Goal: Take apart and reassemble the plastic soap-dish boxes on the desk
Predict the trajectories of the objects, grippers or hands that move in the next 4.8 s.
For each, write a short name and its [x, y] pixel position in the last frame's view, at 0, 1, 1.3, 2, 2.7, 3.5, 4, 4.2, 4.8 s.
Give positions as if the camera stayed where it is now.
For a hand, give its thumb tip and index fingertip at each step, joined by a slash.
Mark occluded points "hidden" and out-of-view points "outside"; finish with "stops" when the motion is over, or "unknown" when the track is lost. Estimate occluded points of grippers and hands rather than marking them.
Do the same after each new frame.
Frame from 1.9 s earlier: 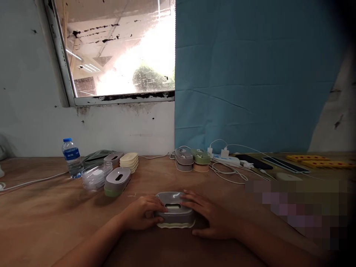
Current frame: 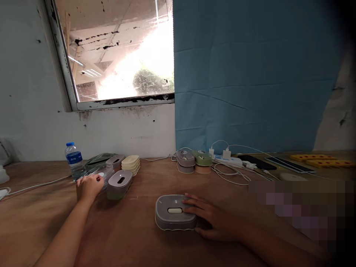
gray slotted soap-dish shell: [175, 212] [175, 212] [175, 212] [175, 212] [175, 214] [171, 211] [171, 208] [166, 191] [167, 165]
clear lid with round sticker: [97, 179] [145, 172] [165, 180] [175, 201] [174, 208] [170, 206] [170, 202] [166, 186] [168, 161]
left hand: [101, 178]/[102, 181] [136, 179]/[133, 178] [161, 201]/[151, 200] [158, 205]/[159, 189] [162, 233]/[168, 204] [157, 224]/[164, 196] [157, 213]/[163, 191] [148, 195]/[155, 182] [146, 195]/[150, 195]
right hand: [199, 233]/[183, 211] [195, 218]/[186, 188] [180, 217]/[180, 175] [189, 219]/[176, 193] [194, 235]/[174, 207] [184, 232]/[167, 203] [187, 226]/[173, 207] [174, 206]/[167, 191] [163, 171]/[162, 164]

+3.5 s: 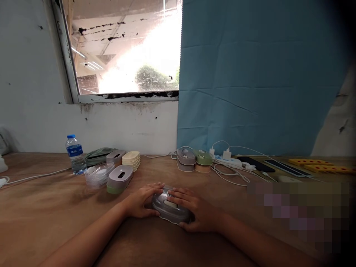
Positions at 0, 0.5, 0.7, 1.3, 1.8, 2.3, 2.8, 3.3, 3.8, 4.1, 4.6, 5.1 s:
gray slotted soap-dish shell: [171, 207] [171, 203] [167, 187] [168, 162] [171, 163] stops
clear lid with round sticker: [171, 202] [171, 198] [167, 182] [169, 159] [172, 159] stops
gray slotted soap-dish shell: [120, 177] [120, 177] [120, 177] [120, 177] [120, 172] [139, 165] [183, 203] [186, 204] [185, 209] [185, 209] [185, 209] [181, 205]
cream soap-dish base: [131, 156] [131, 156] [131, 156] [131, 156] [131, 156] [131, 156] [131, 156] [135, 155] [159, 158] [183, 196] [181, 197] [160, 176]
left hand: [157, 218]/[165, 192] [157, 208]/[164, 187] [148, 190]/[156, 178] [146, 191]/[151, 191] [133, 182]/[134, 175] [139, 180]/[141, 171] [169, 217]/[177, 201] [136, 158]/[134, 157] [151, 167]/[152, 165] [165, 205]/[171, 204] [164, 206]/[171, 203] [151, 184]/[154, 183]
right hand: [184, 227]/[168, 199] [187, 222]/[174, 203] [174, 202]/[167, 187] [164, 168]/[162, 161] [203, 216]/[197, 216] [206, 204]/[200, 200] [203, 221]/[189, 211] [206, 222]/[192, 212] [206, 219]/[195, 190] [203, 219]/[191, 193] [203, 218]/[190, 203] [194, 224]/[187, 195]

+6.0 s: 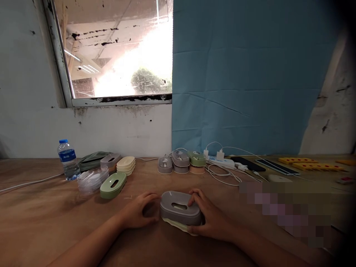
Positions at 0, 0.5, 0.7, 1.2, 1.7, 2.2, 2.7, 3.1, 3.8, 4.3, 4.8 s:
gray slotted soap-dish shell: [180, 208] [180, 210] [179, 210] [178, 210] [180, 213] [179, 218] [178, 217] [178, 217] [177, 218] stops
cream soap-dish base: [179, 225] [179, 226] [178, 226] [178, 214] [179, 215] [178, 220] stops
clear lid with round sticker: [92, 179] [92, 179] [92, 179] [92, 179] [92, 179] [92, 179] [92, 179] [97, 173] [108, 156] [172, 186] [161, 183]
left hand: [156, 222]/[162, 198] [156, 223]/[164, 199] [156, 223]/[164, 201] [154, 213]/[164, 204] [126, 181]/[126, 170] [123, 185]/[119, 174] [123, 186]/[123, 183] [102, 172]/[100, 169] [106, 153]/[106, 156] [155, 183]/[156, 189] [166, 207]/[165, 209]
right hand: [191, 233]/[189, 207] [199, 242]/[183, 201] [200, 241]/[183, 203] [194, 235]/[183, 200] [200, 237]/[183, 200] [202, 242]/[183, 202] [200, 242]/[183, 202] [199, 242]/[182, 202] [199, 240]/[182, 199] [196, 247]/[184, 201] [169, 211]/[169, 179]

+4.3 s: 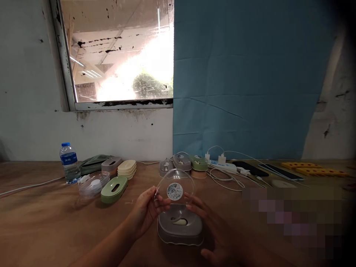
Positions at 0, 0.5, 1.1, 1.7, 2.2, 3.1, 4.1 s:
gray slotted soap-dish shell: [180, 225] [180, 225] [180, 225] [178, 224] [174, 226] [173, 228] [177, 227]
cream soap-dish base: [180, 224] [180, 224] [180, 224] [177, 225] [174, 227] [172, 229] [176, 229]
clear lid with round sticker: [175, 190] [165, 188] [179, 211] [178, 217] [174, 218] [173, 220] [177, 220]
left hand: [157, 187]/[159, 193] [168, 212]/[168, 214] [167, 223]/[165, 194] [164, 221]/[163, 204] [157, 216]/[159, 203] [156, 230]/[157, 207] [155, 248]/[163, 207]
right hand: [200, 255]/[187, 206] [171, 216]/[172, 184] [202, 235]/[191, 196] [201, 250]/[181, 206] [195, 253]/[177, 207] [196, 255]/[176, 210] [199, 257]/[179, 213]

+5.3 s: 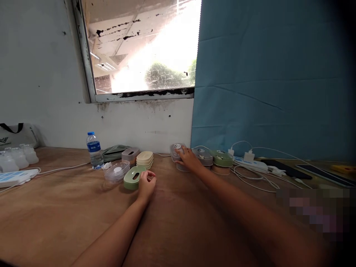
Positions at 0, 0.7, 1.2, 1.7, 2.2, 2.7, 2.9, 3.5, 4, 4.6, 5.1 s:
gray slotted soap-dish shell: [179, 154] [183, 156] [186, 156] stops
clear lid with round sticker: [179, 150] [183, 151] [186, 153] stops
cream soap-dish base: [145, 156] [145, 156] [145, 156] [145, 156] [148, 156] [166, 154] [207, 204] [205, 214] [205, 213] [206, 224] [203, 212]
green slotted soap-dish shell: [135, 177] [135, 177] [135, 177] [135, 177] [135, 177] [135, 177] [135, 177] [135, 177] [152, 172] [205, 206] [204, 209]
left hand: [153, 179]/[154, 176] [155, 179]/[156, 178] [157, 182]/[159, 181] [166, 187]/[169, 187] [150, 161]/[149, 158] [166, 165]/[163, 162] [193, 215]/[197, 212] [171, 193]/[175, 186] [155, 181]/[154, 178] [200, 219]/[207, 210] [200, 234]/[209, 218]

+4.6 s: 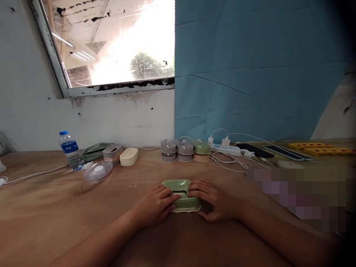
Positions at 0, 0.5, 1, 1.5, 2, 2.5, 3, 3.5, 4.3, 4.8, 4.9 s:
cream soap-dish base: [182, 209] [180, 199] stops
clear lid with round sticker: [97, 171] [97, 171] [97, 171] [97, 169] [101, 164] [99, 153] [169, 160] [179, 158] [179, 190] stops
left hand: [175, 206]/[182, 197] [175, 219]/[184, 203] [171, 214]/[182, 202] [100, 169]/[100, 162] [101, 166]/[97, 159] [102, 156]/[94, 153] [152, 158]/[148, 150] [179, 171]/[168, 167] [165, 203]/[164, 181] [164, 214]/[166, 182] [164, 216]/[166, 183]
right hand: [201, 212]/[188, 198] [204, 215]/[187, 201] [205, 214]/[188, 202] [205, 214]/[188, 201] [205, 213]/[187, 202] [205, 214]/[187, 198] [195, 190]/[191, 156] [193, 194]/[189, 152] [191, 205]/[180, 183] [194, 215]/[177, 184] [195, 219]/[177, 185]

